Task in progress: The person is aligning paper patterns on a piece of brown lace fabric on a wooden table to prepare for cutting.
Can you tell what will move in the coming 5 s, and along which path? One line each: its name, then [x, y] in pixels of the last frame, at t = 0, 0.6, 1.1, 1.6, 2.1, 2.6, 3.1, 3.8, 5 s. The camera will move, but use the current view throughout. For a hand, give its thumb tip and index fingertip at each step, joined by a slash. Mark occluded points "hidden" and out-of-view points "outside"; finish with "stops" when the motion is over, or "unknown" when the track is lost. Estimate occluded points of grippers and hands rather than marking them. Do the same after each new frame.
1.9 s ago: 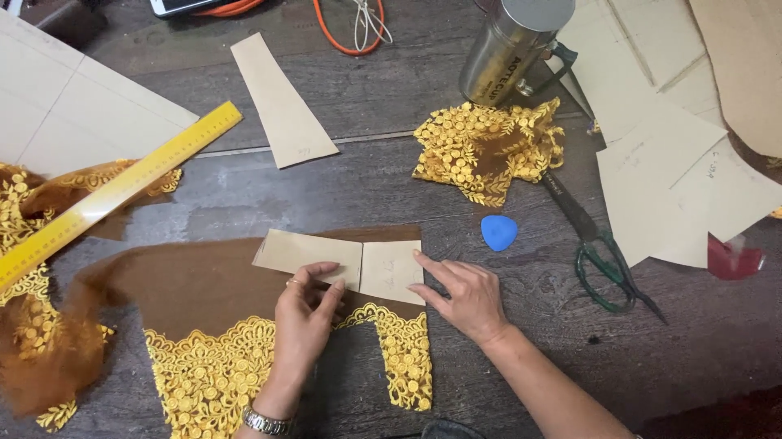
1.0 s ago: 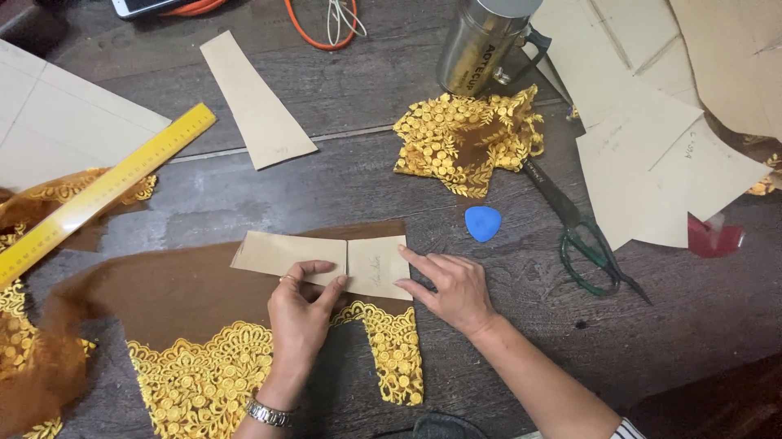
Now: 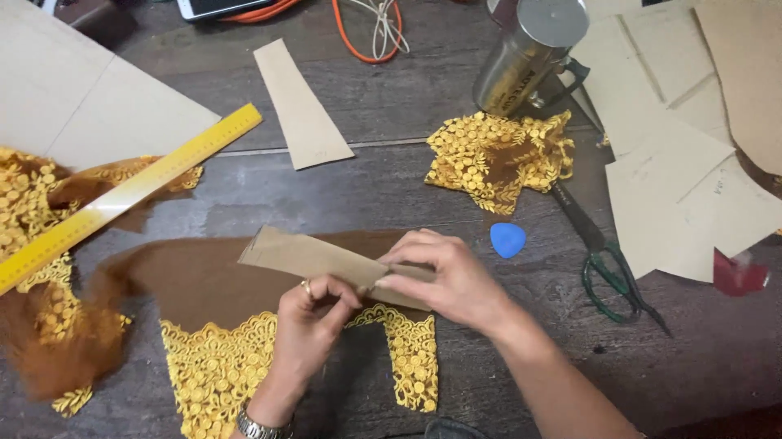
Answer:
folded beige paper pattern strip: [340, 267] [362, 292] [360, 287] [363, 284] [358, 283] [357, 282] [359, 283] [348, 263] [334, 129]
left hand: [359, 293]/[357, 307] [229, 263]/[319, 282] [356, 258]/[352, 274] [364, 261]/[363, 265] [361, 263]/[358, 262] [356, 261]/[355, 261] [358, 261]/[356, 261] [353, 236]/[352, 240] [170, 274]/[168, 262]
right hand: [383, 284]/[378, 264] [387, 286]/[380, 280] [424, 318]/[437, 266] [430, 284]/[428, 259] [420, 288]/[422, 259] [419, 290]/[420, 260] [420, 289]/[421, 259] [446, 267]/[441, 249] [426, 249]/[438, 250]

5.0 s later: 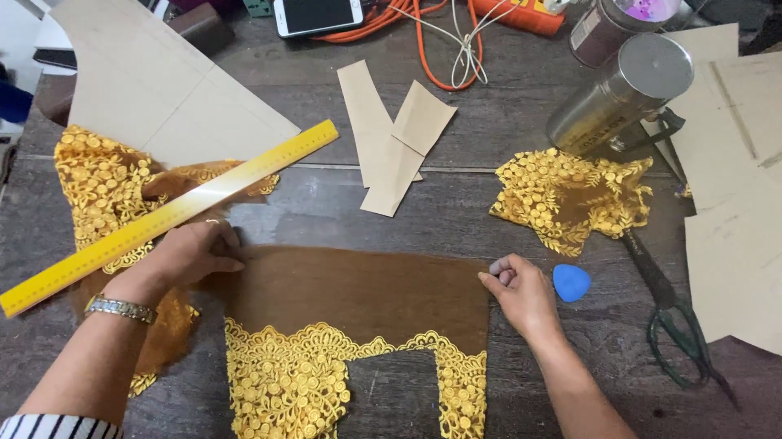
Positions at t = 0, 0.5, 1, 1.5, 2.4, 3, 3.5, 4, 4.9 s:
folded beige paper pattern strip: [407, 148] [407, 148] [407, 148] [407, 148] [407, 148] [407, 148] [410, 143] [404, 152] [414, 334]
brown mesh fabric with gold lace border: [336, 323] [325, 280] [314, 222] [338, 302] stops
left hand: [237, 270]/[236, 257] [197, 214]/[198, 210] [96, 304]/[69, 302] [203, 395]/[213, 371] [326, 343]/[294, 290] [417, 356]/[394, 298] [397, 233]/[400, 180] [363, 181]/[374, 157] [327, 312]/[337, 316]
right hand: [482, 276]/[494, 279] [499, 244]/[501, 243] [534, 339]/[548, 335] [501, 395]/[491, 382] [442, 341]/[453, 294] [417, 347]/[427, 296] [449, 185]/[437, 152] [425, 168]/[419, 120] [489, 343]/[492, 353]

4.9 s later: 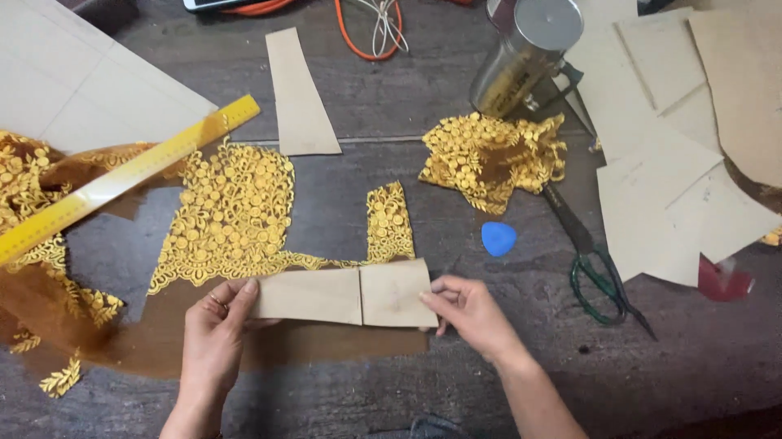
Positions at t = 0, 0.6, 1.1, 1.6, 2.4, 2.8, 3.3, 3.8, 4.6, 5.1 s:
left hand: [254, 284]/[267, 288] [264, 292]/[269, 298] [265, 287]/[270, 293] [268, 290]/[274, 295] [270, 289]/[275, 291] [270, 288]/[275, 290] [271, 288]/[276, 289] [274, 287]/[278, 291] [261, 302]/[259, 282] [360, 333]/[380, 304]

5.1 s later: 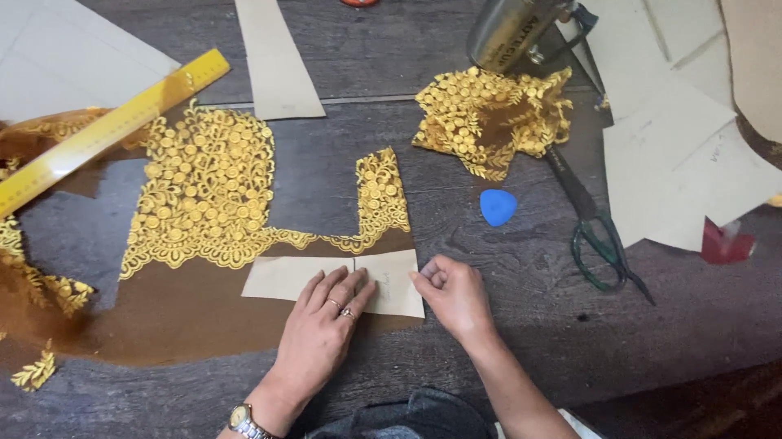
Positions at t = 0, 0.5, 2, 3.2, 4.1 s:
left hand: [353, 313]/[373, 282] [374, 329]/[400, 290] [395, 338]/[420, 303] stops
right hand: [413, 275]/[427, 288] [411, 274]/[427, 290] [414, 273]/[426, 287] [413, 274]/[426, 288] [425, 274]/[413, 258]

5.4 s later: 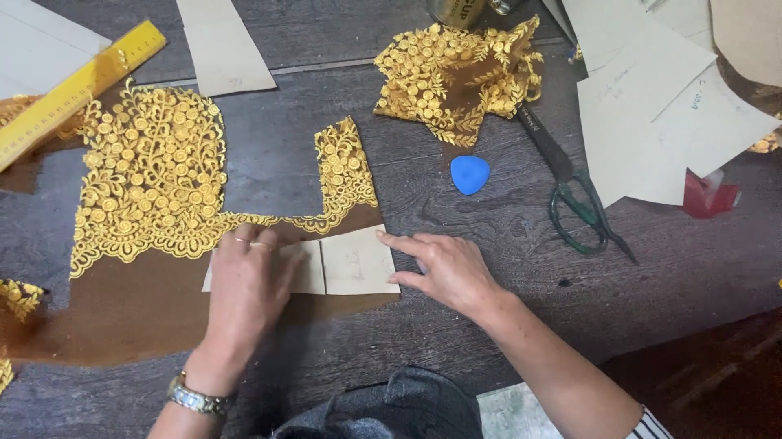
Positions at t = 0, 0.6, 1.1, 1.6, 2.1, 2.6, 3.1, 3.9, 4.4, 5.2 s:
left hand: [297, 262]/[285, 249] [312, 255]/[305, 245] [310, 253]/[304, 246] [311, 253]/[304, 245] [309, 250]/[304, 245] [310, 251]/[305, 246] [312, 251]/[305, 244] [313, 252]/[305, 246] [312, 250]/[304, 244] [317, 264]/[318, 246]

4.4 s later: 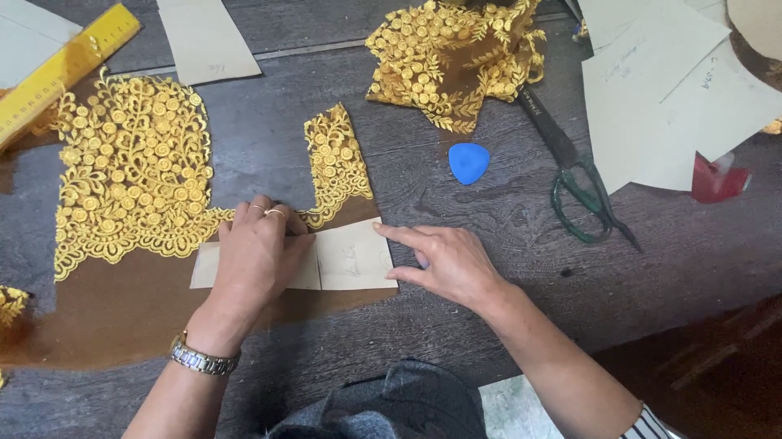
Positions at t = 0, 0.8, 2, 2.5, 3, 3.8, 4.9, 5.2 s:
left hand: [305, 244]/[298, 239] [311, 260]/[311, 240] [307, 291]/[314, 253] [308, 288]/[314, 252] [308, 282]/[315, 254] [312, 280]/[318, 256] [315, 261]/[311, 241] [312, 250]/[303, 237]

